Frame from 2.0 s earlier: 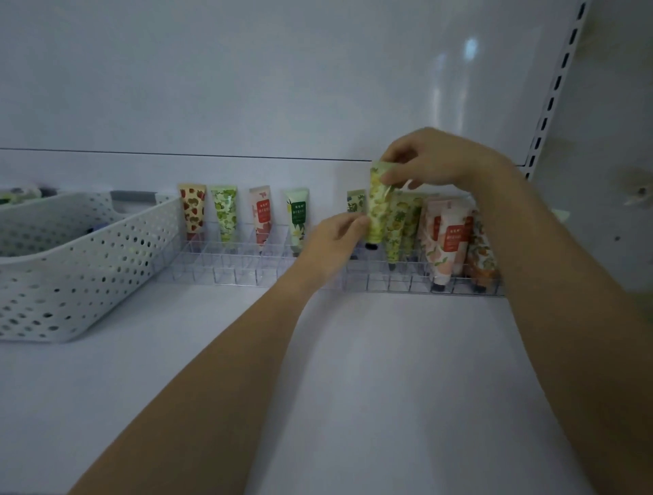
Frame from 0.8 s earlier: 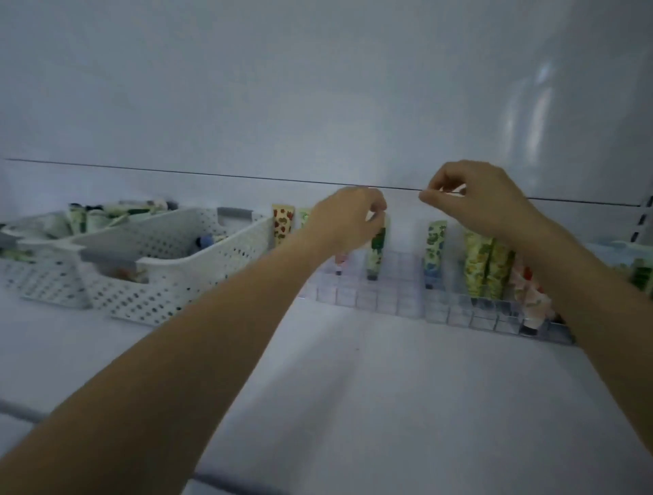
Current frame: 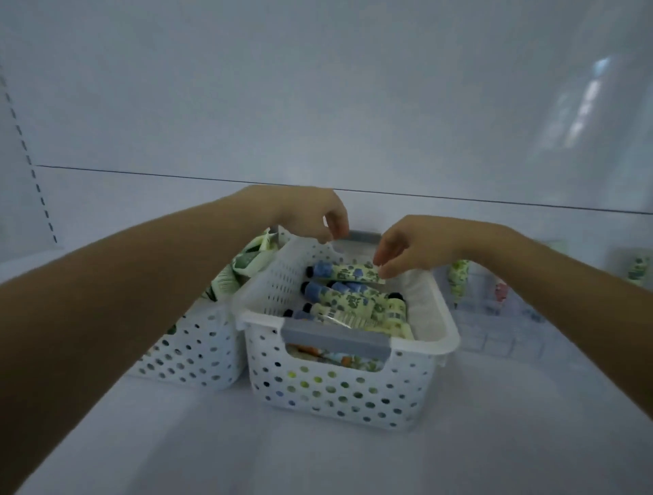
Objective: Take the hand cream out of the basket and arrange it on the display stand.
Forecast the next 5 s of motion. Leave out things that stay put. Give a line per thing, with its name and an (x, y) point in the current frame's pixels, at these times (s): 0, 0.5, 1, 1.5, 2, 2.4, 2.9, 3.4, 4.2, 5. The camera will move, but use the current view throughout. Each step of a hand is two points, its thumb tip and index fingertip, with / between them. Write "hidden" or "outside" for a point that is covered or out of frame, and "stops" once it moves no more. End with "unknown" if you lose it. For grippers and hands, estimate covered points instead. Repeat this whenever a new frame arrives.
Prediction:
blueberry-print hand cream tube: (340, 299) (339, 298) (391, 227) outside outside outside outside outside hidden hidden
blueberry-print hand cream tube: (345, 272) (337, 273) (368, 204) (595, 186) (630, 283) (615, 299) (621, 308) (639, 308) (649, 294) (649, 294)
left hand: (330, 236)/(345, 237) (343, 273)/(336, 271) (373, 215)/(363, 199) (603, 192)/(593, 183) (650, 276)/(628, 270) (640, 289)/(599, 278) outside/(594, 277) outside outside/(604, 305) (419, 207)/(402, 207)
right hand: (370, 275)/(368, 267) (353, 315)/(368, 303) (414, 202)/(417, 201) outside outside outside outside outside/(633, 251) outside (507, 230)/(485, 222)

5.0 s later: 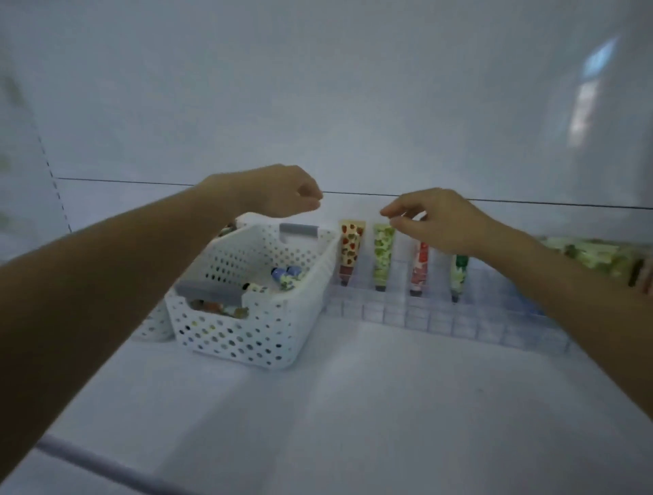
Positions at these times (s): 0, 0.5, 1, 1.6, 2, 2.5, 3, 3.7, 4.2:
blueberry-print hand cream tube: (288, 279) (288, 279) (285, 283) (289, 189) (363, 160) (518, 213) (547, 268) (546, 281) (585, 253)
yellow-green hand cream tube: (305, 290) (305, 290) (308, 295) (323, 222) (442, 178) (612, 195) (607, 258) (595, 286) (594, 302)
left hand: (320, 201)/(317, 202) (283, 248)/(299, 247) (282, 288)/(293, 279) (290, 203)/(287, 193) (372, 168)/(359, 182) (509, 210)/(496, 231) (541, 272)/(520, 273) (537, 276)/(517, 279) (552, 277)/(536, 273)
right hand: (389, 218)/(377, 213) (297, 257)/(298, 254) (308, 293)/(295, 289) (340, 203)/(334, 194) (459, 195)/(444, 200) (631, 188)/(604, 210) (610, 265)/(609, 251) (615, 289)/outside (574, 213)/(562, 203)

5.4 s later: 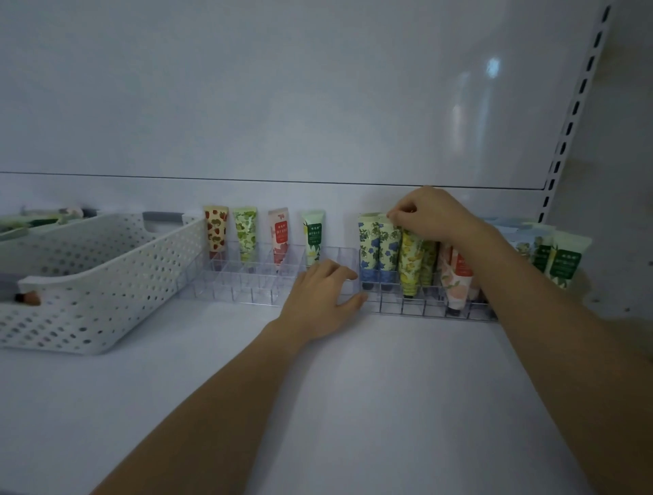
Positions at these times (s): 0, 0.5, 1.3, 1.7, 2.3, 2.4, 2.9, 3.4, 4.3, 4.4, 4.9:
blueberry-print hand cream tube: (154, 264) (154, 264) (154, 264) (143, 243) (251, 167) (273, 169) (373, 212) (371, 248) stops
blueberry-print hand cream tube: (102, 273) (102, 273) (102, 273) (120, 274) (154, 173) (173, 165) (306, 219) (302, 254) (384, 233) (389, 238) (392, 237)
left hand: (365, 290)/(356, 269) (266, 177)/(269, 179) (121, 253)/(133, 246) (128, 275)/(154, 269) (170, 175)/(177, 171) (204, 163)/(200, 168) (306, 209)/(313, 222) (296, 243)/(306, 253) (324, 293)/(327, 274) (324, 294)/(326, 279) (321, 294)/(325, 282)
right hand: (394, 210)/(398, 219) (334, 174)/(329, 163) (152, 260)/(163, 253) (154, 245)/(163, 244) (258, 139)/(256, 139) (277, 142)/(284, 137) (372, 185)/(369, 176) (372, 229)/(366, 217) (382, 204)/(379, 198) (386, 211)/(384, 205) (389, 211)/(387, 204)

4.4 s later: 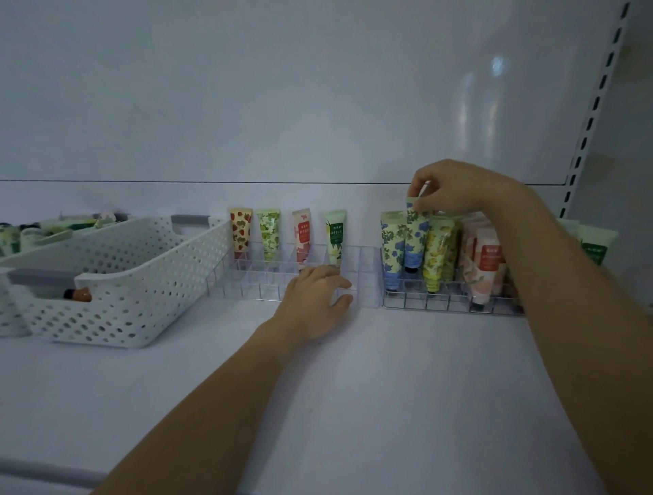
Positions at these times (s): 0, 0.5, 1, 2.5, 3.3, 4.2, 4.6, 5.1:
blueberry-print hand cream tube: (415, 234) (418, 233) (417, 252) hidden hidden (417, 260) stops
blueberry-print hand cream tube: hidden hidden hidden (172, 275) (166, 156) (388, 232) (373, 253) (393, 247)
yellow-green hand cream tube: hidden hidden hidden (153, 288) (168, 192) (456, 238) (454, 261) (454, 261)
left hand: (349, 291)/(350, 276) (347, 290)/(349, 279) (351, 281)/(351, 268) (170, 271)/(174, 270) (174, 160)/(168, 155) (396, 223)/(393, 226) (378, 245)/(368, 238) (375, 244)/(379, 237)
right hand: (409, 209)/(407, 203) (412, 208)/(411, 202) (411, 223)/(402, 218) (154, 284)/(165, 279) (164, 173)/(168, 179) (448, 212)/(455, 204) (447, 221)/(440, 204) (383, 215)/(379, 201)

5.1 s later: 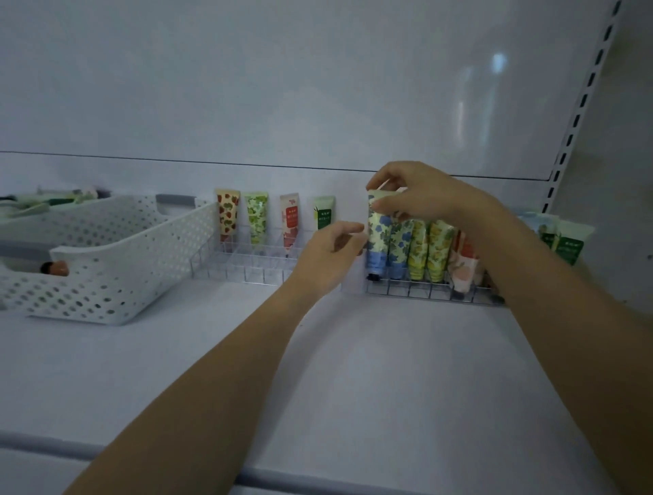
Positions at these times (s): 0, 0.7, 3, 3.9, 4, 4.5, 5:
blueberry-print hand cream tube: (379, 235) (379, 249) stops
pink peach hand cream tube: hidden hidden (119, 174) (291, 157) (316, 178) (347, 239) (360, 251)
yellow-green hand cream tube: hidden hidden (126, 263) (366, 178) (395, 188) (429, 236) (421, 256)
left hand: (360, 231)/(365, 224) (336, 227)/(341, 217) (136, 175)/(144, 181) (309, 145)/(311, 152) (329, 159)/(335, 167) (346, 223)/(354, 228) (362, 237)/(364, 234)
right hand: (369, 202)/(366, 188) (370, 208)/(356, 196) (122, 262)/(129, 254) (369, 154)/(363, 146) (397, 161)/(403, 161) (432, 215)/(435, 188) (419, 220)/(418, 196)

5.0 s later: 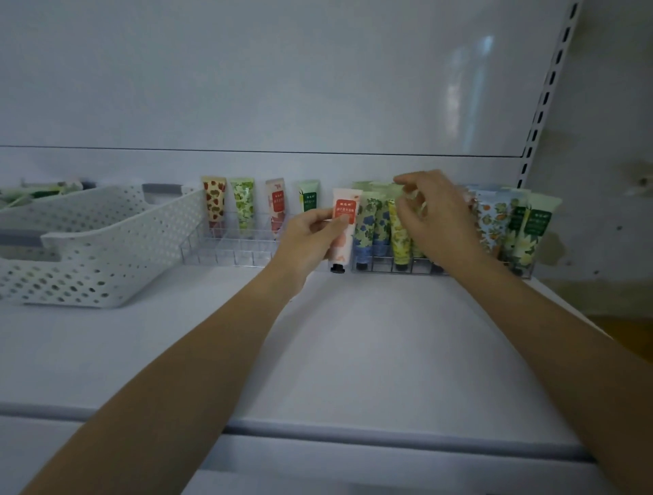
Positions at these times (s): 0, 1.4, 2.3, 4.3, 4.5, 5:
pink peach hand cream tube: (343, 229) (471, 223) (463, 241) hidden hidden hidden
yellow-green hand cream tube: hidden hidden hidden (123, 259) (120, 219) (188, 160)
orange and pale blue hand cream tube: hidden hidden hidden (135, 254) (147, 255) (148, 218)
left hand: (345, 216)/(348, 214) (349, 269)/(355, 262) (333, 211)/(337, 206) (142, 246)/(157, 246) (144, 237)/(160, 240) (144, 223)/(150, 221)
right hand: (399, 197)/(397, 175) (489, 200)/(482, 179) (454, 180)/(461, 150) (131, 258)/(150, 251) (118, 217)/(124, 209) (177, 144)/(170, 146)

